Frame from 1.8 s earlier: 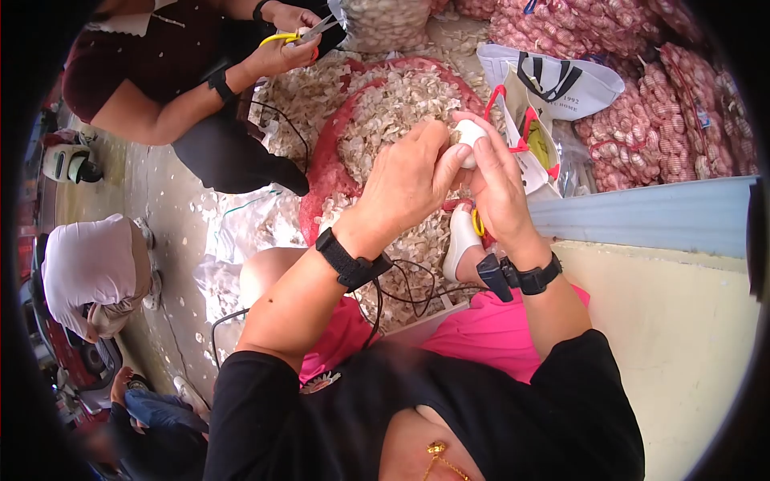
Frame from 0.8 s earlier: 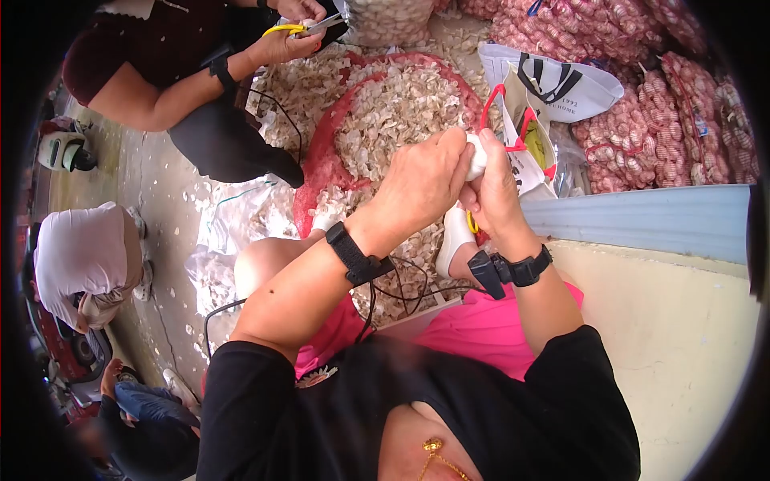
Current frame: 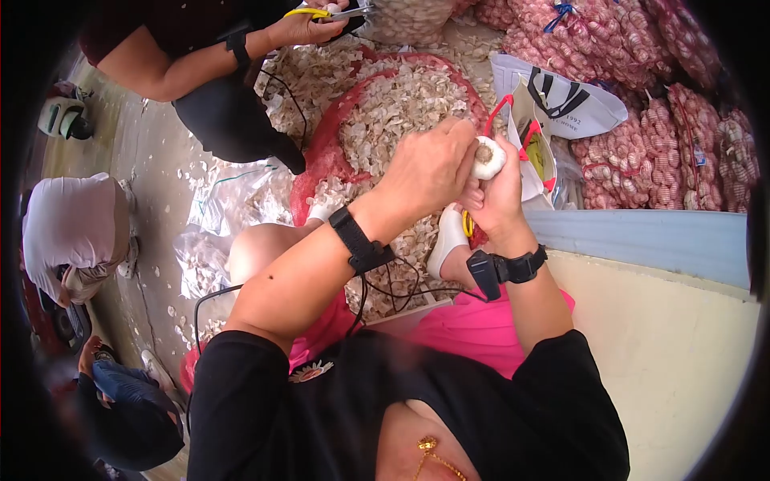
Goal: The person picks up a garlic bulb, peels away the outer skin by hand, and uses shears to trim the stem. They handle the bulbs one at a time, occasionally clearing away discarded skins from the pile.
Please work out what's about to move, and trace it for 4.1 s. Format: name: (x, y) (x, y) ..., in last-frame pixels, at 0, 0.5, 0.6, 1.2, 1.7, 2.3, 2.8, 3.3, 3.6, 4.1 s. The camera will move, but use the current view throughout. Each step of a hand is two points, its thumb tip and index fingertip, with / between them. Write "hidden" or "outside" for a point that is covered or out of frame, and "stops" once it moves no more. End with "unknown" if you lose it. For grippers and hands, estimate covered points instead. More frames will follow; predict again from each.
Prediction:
white garlic bulb: (486, 158) (415, 183) (377, 182) hidden hidden hidden hidden hidden hidden hidden
white garlic bulb: hidden hidden hidden hidden hidden (486, 141) (496, 138) (487, 141) (489, 144) (504, 131)
left hand: (474, 149)/(463, 143) (490, 137)/(483, 134) (479, 123)/(475, 121) (391, 72)/(387, 78) (467, 152)/(449, 133) (490, 146)/(485, 137) (499, 132)/(501, 126) (476, 127)/(482, 116) (471, 132)/(478, 119) (457, 124)/(454, 115)
right hand: (501, 133)/(469, 151) (403, 169)/(403, 177) (367, 170)/(370, 172) (362, 128)/(346, 142) (492, 131)/(454, 128) (510, 138)/(491, 117) (529, 140)/(511, 125) (472, 155)/(485, 115) (472, 154)/(486, 116) (501, 144)/(513, 109)

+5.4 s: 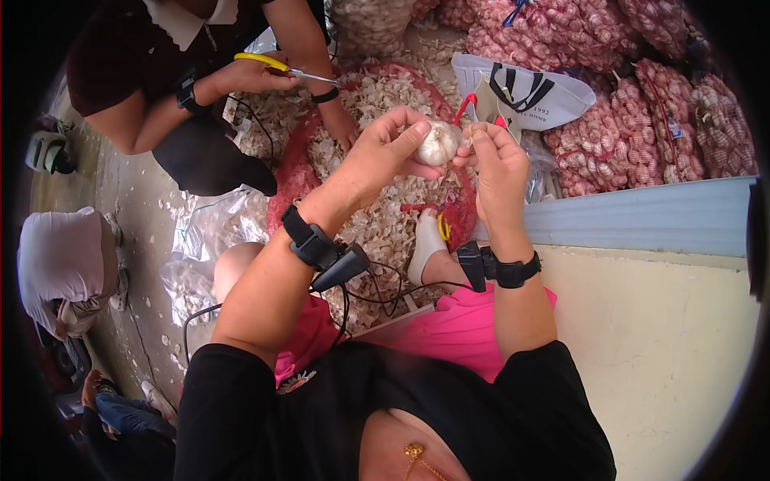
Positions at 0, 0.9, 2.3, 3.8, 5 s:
white garlic bulb: (438, 143) (418, 141) (427, 144) (428, 134) (423, 154)
left hand: (425, 120)/(432, 127) (439, 158)/(431, 123) (425, 122)/(429, 133) (417, 113)/(436, 118) (427, 122)/(432, 137)
right hand: (472, 131)/(468, 128) (439, 149)/(444, 128) (448, 146)/(448, 135) (477, 133)/(474, 127) (447, 151)/(451, 148)

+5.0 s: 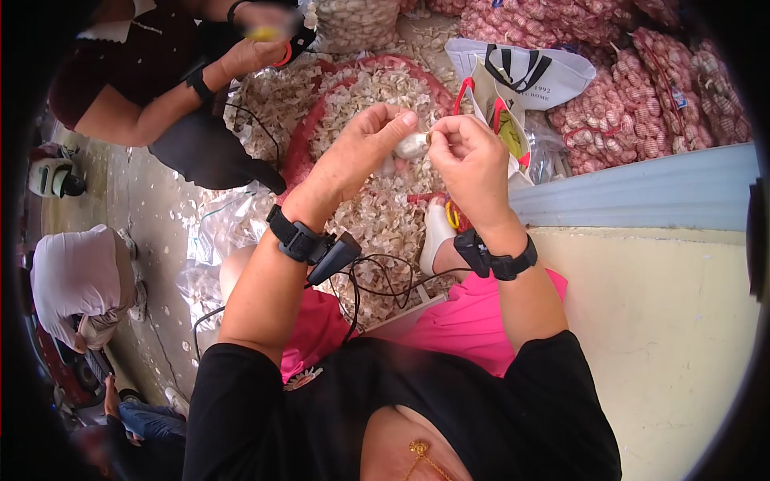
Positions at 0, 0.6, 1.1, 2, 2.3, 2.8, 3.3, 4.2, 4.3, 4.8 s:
white garlic bulb: (410, 142) (400, 141) (396, 147) (413, 159) (405, 130) (408, 136) (402, 139) (406, 147) (403, 144) (401, 140)
left hand: (409, 109)/(419, 124) (398, 99)/(414, 142) (379, 96)/(404, 139) (407, 115)/(398, 157) (399, 98)/(412, 133) (392, 99)/(403, 140) (384, 93)/(412, 137) (391, 100)/(408, 146) (390, 97)/(409, 143) (381, 98)/(407, 134)
right hand: (435, 137)/(439, 133) (448, 133)/(447, 131) (416, 149)/(409, 126) (437, 134)/(439, 128) (466, 115)/(472, 108) (403, 154)/(408, 117) (421, 145)/(410, 126) (428, 141)/(418, 134) (428, 141)/(419, 133) (424, 147)/(416, 130)

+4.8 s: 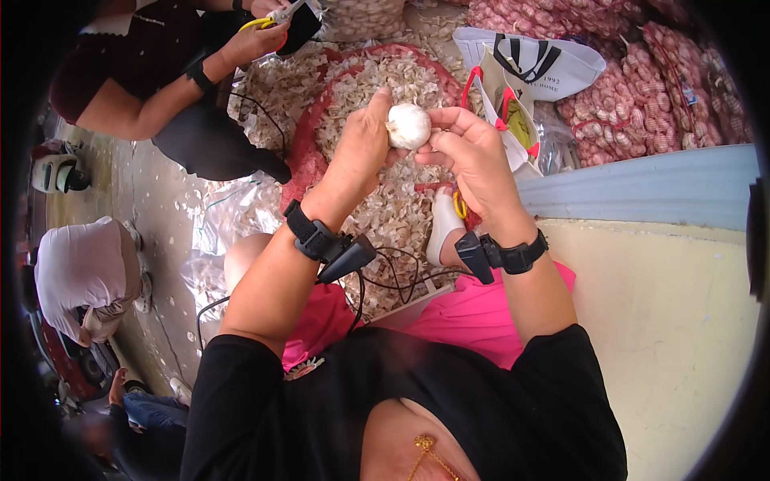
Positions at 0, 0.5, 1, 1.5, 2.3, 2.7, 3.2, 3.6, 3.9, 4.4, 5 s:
white garlic bulb: (408, 126) (416, 131) (420, 129) (442, 117) (435, 121) (434, 116) (427, 119) (428, 124) (423, 128) (426, 126) (432, 120)
left hand: (387, 83)/(414, 120) (399, 86)/(413, 119) (409, 97)/(398, 120) (417, 116)/(410, 107) (390, 104)/(386, 112) (418, 115)/(411, 117) (410, 121)/(406, 126) (411, 118)/(407, 127) (404, 117)/(402, 127) (413, 130)/(412, 129) (416, 118)/(412, 122)
right hand: (431, 134)/(423, 117) (431, 133)/(411, 113) (434, 132)/(412, 109) (443, 126)/(442, 90) (458, 122)/(438, 96) (447, 123)/(436, 87) (438, 124)/(429, 94) (438, 123)/(432, 100) (439, 125)/(426, 111) (432, 120)/(426, 99) (448, 110)/(436, 96)

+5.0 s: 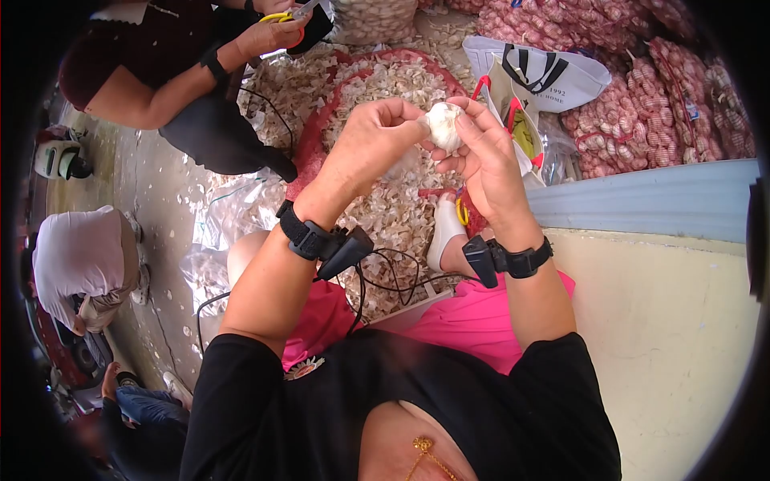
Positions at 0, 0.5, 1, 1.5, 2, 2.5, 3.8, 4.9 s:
left hand: (429, 123)/(425, 128) (408, 103)/(401, 108) (415, 126)/(412, 128) (428, 118)/(420, 126) (423, 109)/(404, 116) (408, 103)/(395, 107) (420, 118)/(419, 122) (423, 98)/(411, 103)
right hand: (461, 117)/(449, 104) (448, 130)/(448, 101) (436, 138)/(433, 105) (443, 135)/(437, 103) (440, 129)/(443, 99) (464, 119)/(452, 94) (463, 119)/(442, 105) (465, 118)/(445, 95)

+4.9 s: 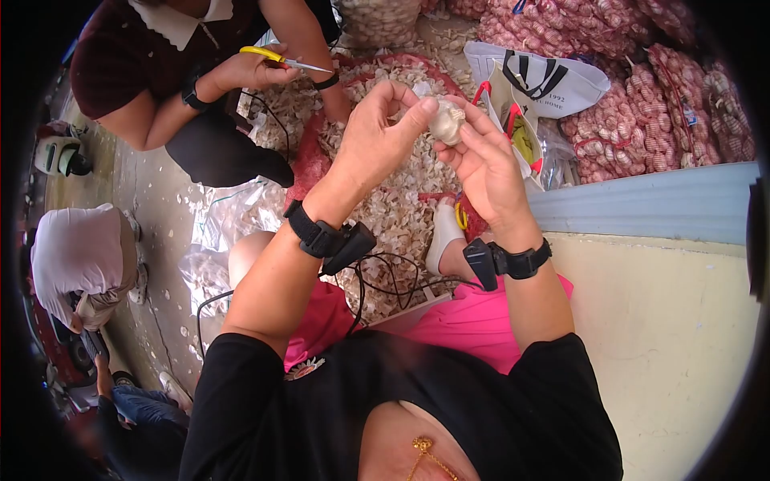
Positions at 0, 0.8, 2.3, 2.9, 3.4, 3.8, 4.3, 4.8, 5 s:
white garlic bulb: (445, 121) (440, 132) (452, 140) (447, 140) (455, 126) (447, 131) (446, 130) (446, 129) (452, 128)
left hand: (426, 102)/(415, 107) (416, 129)/(416, 123) (432, 147)/(433, 137) (425, 140)/(423, 133) (409, 111)/(406, 111) (430, 133)/(425, 130) (426, 132)/(426, 120) (426, 129)/(425, 123) (417, 119)/(416, 114)
right hand: (468, 123)/(448, 100) (437, 151)/(434, 108) (449, 154)/(445, 120) (445, 156)/(440, 122) (457, 145)/(453, 101) (447, 145)/(444, 109) (450, 140)/(446, 108) (454, 136)/(444, 110) (472, 134)/(446, 111)

